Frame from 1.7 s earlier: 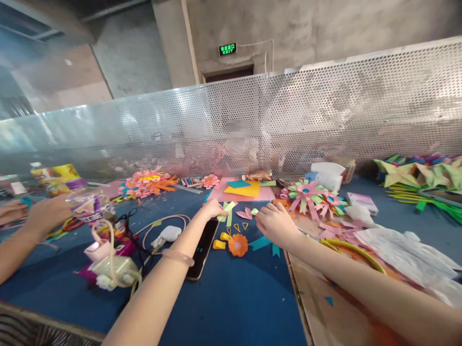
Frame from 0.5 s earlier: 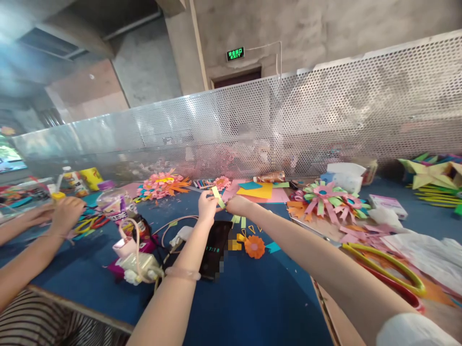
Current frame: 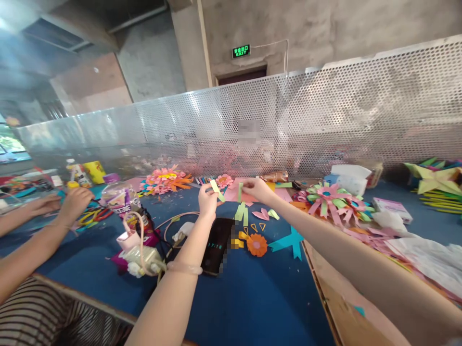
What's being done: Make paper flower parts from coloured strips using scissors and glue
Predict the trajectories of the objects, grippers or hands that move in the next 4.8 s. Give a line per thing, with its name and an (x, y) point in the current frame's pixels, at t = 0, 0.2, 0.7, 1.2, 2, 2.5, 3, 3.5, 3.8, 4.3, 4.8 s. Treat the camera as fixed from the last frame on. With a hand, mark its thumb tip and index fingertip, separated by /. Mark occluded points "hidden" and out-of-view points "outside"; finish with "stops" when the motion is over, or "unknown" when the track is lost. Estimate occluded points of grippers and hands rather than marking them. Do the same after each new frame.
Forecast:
light green paper strip: (216, 189) (217, 190) (218, 192) (219, 194) (227, 202) (227, 209) (233, 207) (232, 207) (233, 207) (229, 206) (228, 207)
light green paper strip: (240, 192) (239, 194) (243, 197) (240, 188) (239, 210) (239, 210) (239, 210) (239, 210) (238, 208) (235, 206) (235, 206)
right hand: (239, 190)/(239, 186) (240, 194)/(240, 191) (244, 194)/(244, 191) (245, 185)/(245, 183) (251, 205)/(252, 201) (267, 207)/(265, 203) (257, 214)/(251, 207) (255, 221)/(251, 214) (257, 219)/(245, 214) (253, 220)/(241, 215) (256, 207)/(254, 205)

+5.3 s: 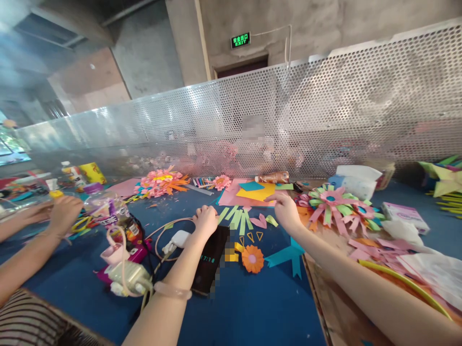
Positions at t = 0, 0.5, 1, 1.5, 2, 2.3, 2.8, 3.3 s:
light green paper strip: (224, 212) (224, 212) (224, 212) (225, 211) (223, 211) (224, 210) (227, 207) (218, 201)
left hand: (217, 216)/(213, 211) (219, 216)/(214, 214) (218, 216)/(213, 213) (220, 215)/(216, 213) (221, 215)/(216, 213) (221, 215)/(217, 213) (225, 208)/(224, 207) (218, 203)/(217, 201)

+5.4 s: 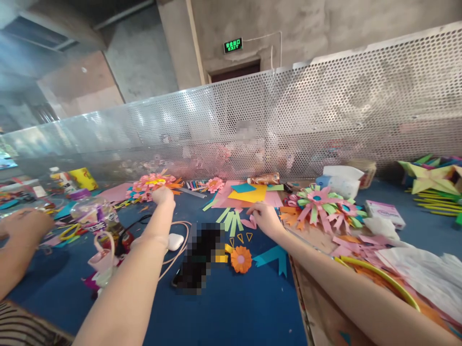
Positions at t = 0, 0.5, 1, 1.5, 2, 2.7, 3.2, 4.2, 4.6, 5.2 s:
light green paper strip: (239, 222) (239, 222) (239, 222) (239, 222) (239, 222) (239, 222) (239, 222) (240, 224) (239, 224) (225, 210)

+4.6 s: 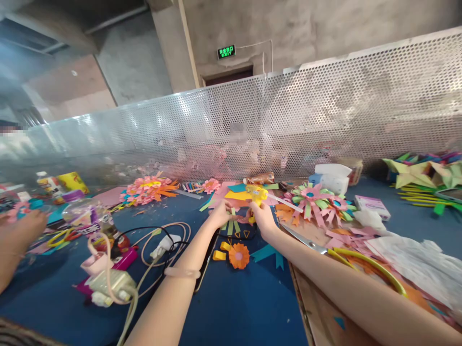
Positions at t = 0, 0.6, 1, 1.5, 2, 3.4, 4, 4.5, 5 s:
yellow hot glue gun: (257, 193) (257, 193) (255, 195) (252, 195) (248, 193) (298, 246) (299, 254) stops
light green paper strip: (236, 223) (222, 209) (221, 212) (221, 210) (228, 203) (239, 222) stops
left hand: (233, 206)/(232, 204) (222, 202)/(222, 201) (220, 201)/(220, 200) (217, 197)/(217, 196) (227, 193)/(227, 192) (242, 225)/(244, 222) stops
right hand: (247, 201)/(245, 202) (247, 201)/(244, 203) (245, 203)/(242, 205) (242, 204)/(240, 205) (237, 202)/(235, 203) (279, 263)/(293, 279) (282, 275)/(300, 286) (283, 276)/(301, 287) (286, 277)/(294, 278)

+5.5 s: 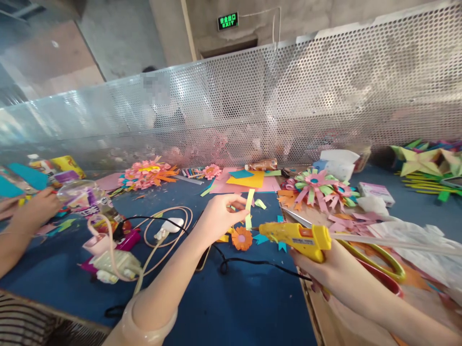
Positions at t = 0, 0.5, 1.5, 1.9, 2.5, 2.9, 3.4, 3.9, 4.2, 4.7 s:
yellow hot glue gun: (300, 238) (297, 230) (176, 192) (170, 194) (160, 198) stops
light green paper strip: (249, 208) (244, 202) (246, 200) (233, 191) (239, 195) (288, 241) (304, 260) (305, 273) (305, 274) (304, 270)
left hand: (249, 212)/(254, 205) (245, 206)/(246, 201) (249, 204)/(248, 200) (238, 197)/(238, 191) (243, 200)/(242, 196) (291, 244)/(289, 241) (304, 261)/(302, 257) (306, 267)/(302, 263) (305, 267)/(299, 262) (302, 263)/(303, 254)
right hand: (292, 253)/(286, 245) (287, 248)/(298, 261) (150, 186)/(154, 183) unknown

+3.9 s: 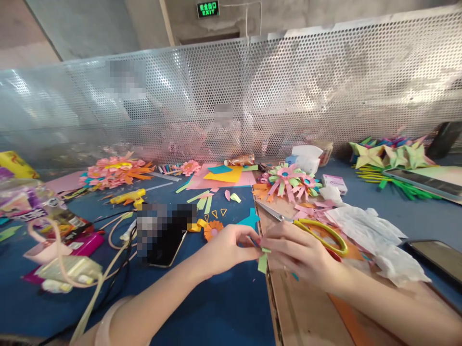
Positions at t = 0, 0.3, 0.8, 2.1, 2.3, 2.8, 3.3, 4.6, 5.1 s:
light green paper strip: (263, 259) (263, 261) (262, 257) (261, 246) (262, 244) (271, 245) (272, 251) (268, 245) (265, 243)
left hand: (265, 254)/(263, 251) (264, 254)/(260, 250) (261, 251)/(264, 243) (262, 243)/(260, 244) (260, 244)/(261, 243) (271, 264)/(272, 228) (266, 257)/(268, 239) (252, 246)/(266, 240) (250, 245)/(261, 237)
right hand: (275, 251)/(258, 245) (278, 258)/(256, 253) (277, 259)/(257, 250) (266, 258)/(256, 236) (268, 254)/(261, 238) (276, 253)/(267, 241) (277, 259)/(266, 245) (282, 254)/(280, 244) (280, 250)/(273, 245)

